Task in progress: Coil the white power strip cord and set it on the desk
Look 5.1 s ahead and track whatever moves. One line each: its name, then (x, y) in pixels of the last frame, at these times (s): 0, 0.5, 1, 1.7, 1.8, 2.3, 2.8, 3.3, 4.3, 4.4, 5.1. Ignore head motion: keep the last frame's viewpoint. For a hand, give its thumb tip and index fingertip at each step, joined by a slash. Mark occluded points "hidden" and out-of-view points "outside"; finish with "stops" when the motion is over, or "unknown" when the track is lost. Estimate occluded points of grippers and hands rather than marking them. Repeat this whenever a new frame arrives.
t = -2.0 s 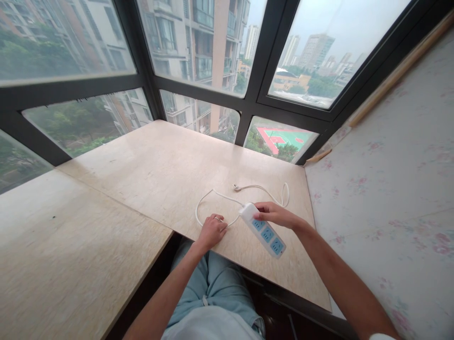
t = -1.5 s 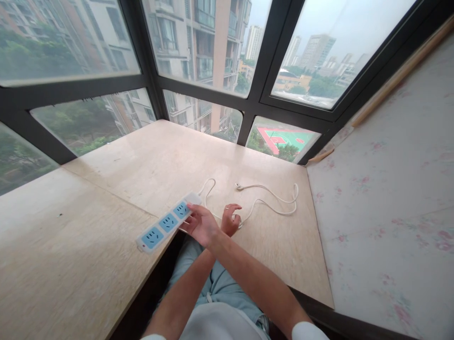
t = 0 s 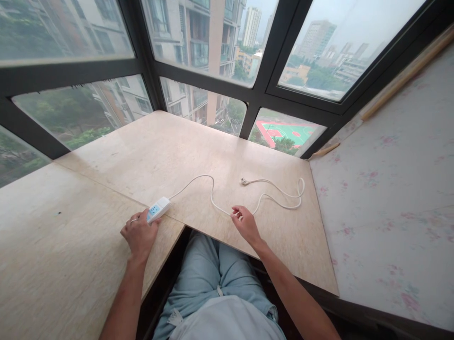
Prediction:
white power cord with plug: (241, 212) (242, 214) (249, 217) (259, 215) (261, 216) (263, 213) (257, 213) (254, 218) (248, 222) (249, 222) (245, 213)
left hand: (157, 218)/(149, 210) (171, 214)/(166, 206) (242, 216)/(240, 212) (249, 209)/(249, 211) (251, 208)/(251, 210) (254, 205)/(254, 205) (247, 202)/(245, 201) (245, 207)/(245, 209) (251, 229)/(246, 227) (249, 221)/(244, 223) (239, 211)/(237, 215)
right hand: (231, 215)/(229, 210) (241, 224)/(240, 223) (253, 221)/(249, 217) (272, 202)/(268, 200) (273, 205)/(270, 202) (275, 215)/(275, 211) (260, 213)/(256, 210) (259, 218)/(255, 217) (246, 230)/(245, 230) (247, 229)/(245, 229) (264, 234)/(260, 226)

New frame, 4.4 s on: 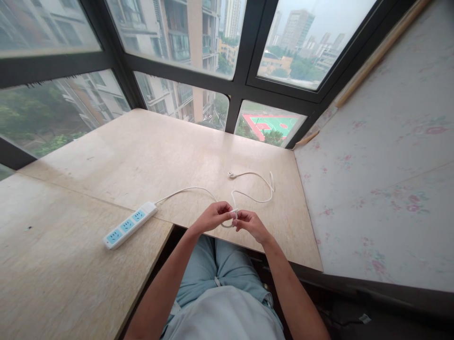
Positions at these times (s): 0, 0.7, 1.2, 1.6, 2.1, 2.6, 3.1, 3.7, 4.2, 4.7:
white power cord with plug: (233, 214) (230, 206) (231, 205) (231, 211) (231, 212) (232, 208) (237, 212) (241, 209) stops
left hand: (234, 214)/(231, 215) (225, 204)/(224, 209) (228, 205)/(226, 207) (216, 195)/(215, 200) (220, 198)/(220, 202) (222, 201)/(224, 206) (214, 196)/(217, 198) (220, 196)/(222, 200) (227, 197)/(228, 203) (223, 200)/(229, 202)
right hand: (234, 222)/(233, 221) (251, 224)/(247, 217) (230, 205)/(226, 211) (237, 241)/(236, 248) (249, 226)/(239, 223) (235, 205)/(231, 212) (242, 244)/(245, 249) (269, 249)/(270, 257) (262, 255)/(260, 258) (260, 260)/(255, 255)

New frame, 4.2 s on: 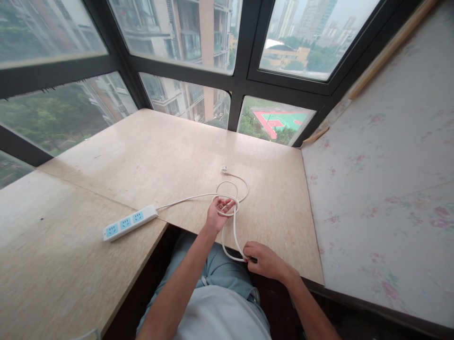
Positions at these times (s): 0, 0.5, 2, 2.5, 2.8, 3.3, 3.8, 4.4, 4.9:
left hand: (221, 198)/(221, 204) (217, 201)/(222, 204) (208, 191)/(208, 191) (205, 189)/(218, 190) (206, 189)/(219, 191) (208, 192)/(218, 195) (203, 192)/(213, 191) (210, 192)/(215, 192) (204, 191)/(211, 193)
right hand: (253, 261)/(250, 265) (250, 267)/(245, 261) (255, 231)/(257, 235) (271, 226)/(273, 229) (249, 203)/(247, 190) (228, 184)/(230, 187) (284, 182)/(284, 188) (259, 198)/(253, 185) (233, 198)/(231, 201)

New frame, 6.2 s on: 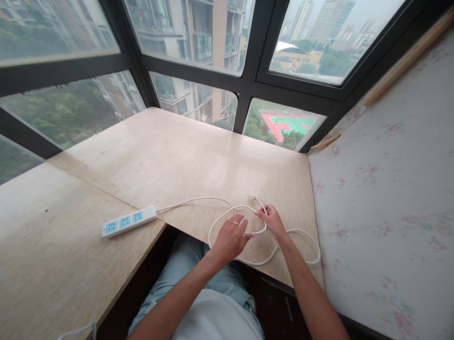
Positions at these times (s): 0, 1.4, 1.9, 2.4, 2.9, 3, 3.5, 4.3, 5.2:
white power cord with plug: (245, 232) (214, 229) (215, 229) (214, 228) (220, 226) (221, 226) (225, 229) (229, 228) (241, 241)
left hand: (252, 236)/(251, 223) (185, 166)/(186, 168) (185, 170)/(186, 171) (172, 172)/(173, 170) (202, 176)/(204, 172) (219, 186)/(220, 181) (253, 224)/(252, 209) (238, 224)/(232, 216) (243, 225)/(261, 220)
right hand: (255, 212)/(261, 211) (278, 188)/(276, 186) (281, 207)/(280, 204) (276, 206)/(271, 203) (274, 199)/(266, 195) (275, 201)/(267, 198) (280, 215)/(279, 208) (242, 249)/(234, 237) (269, 239)/(272, 221)

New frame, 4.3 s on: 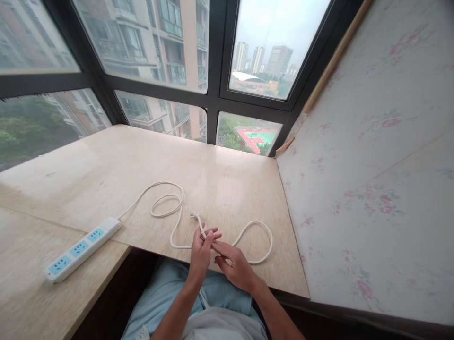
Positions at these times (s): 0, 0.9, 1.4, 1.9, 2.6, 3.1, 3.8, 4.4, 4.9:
white power cord with plug: (202, 236) (218, 250) (228, 247) (225, 234) (215, 219) (214, 222) (215, 207) stops
left hand: (212, 230)/(208, 224) (220, 231)/(237, 223) (227, 245)/(218, 239) (225, 238)/(220, 242) (204, 209)/(208, 211) (197, 206)/(201, 211) (200, 223)/(202, 206) (201, 214)/(201, 211) (211, 221)/(203, 209)
right hand: (217, 257)/(207, 245) (247, 242)/(248, 222) (251, 225)/(250, 225) (255, 234)/(256, 243) (236, 227)/(240, 223) (236, 218)/(232, 215) (234, 208)/(227, 221) (223, 218)/(216, 217) (217, 219)/(211, 212)

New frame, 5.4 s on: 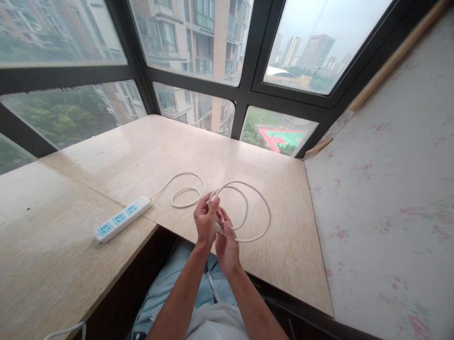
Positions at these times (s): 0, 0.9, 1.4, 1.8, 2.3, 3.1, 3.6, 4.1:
white power cord with plug: (238, 211) (230, 221) (234, 221) (227, 226) (217, 228) (222, 228) (233, 220) (236, 215)
left hand: (219, 198)/(216, 193) (219, 203)/(212, 195) (223, 203)/(222, 199) (207, 198)/(209, 199) (205, 192)/(209, 193) (220, 195)/(221, 200) (221, 204)/(228, 217) (229, 207)/(223, 201)
right hand: (228, 222)/(222, 210) (256, 222)/(255, 231) (263, 221)/(263, 238) (251, 223)/(249, 242) (225, 223)/(215, 229) (235, 225)/(223, 225) (251, 218)/(239, 215) (258, 219)/(254, 221)

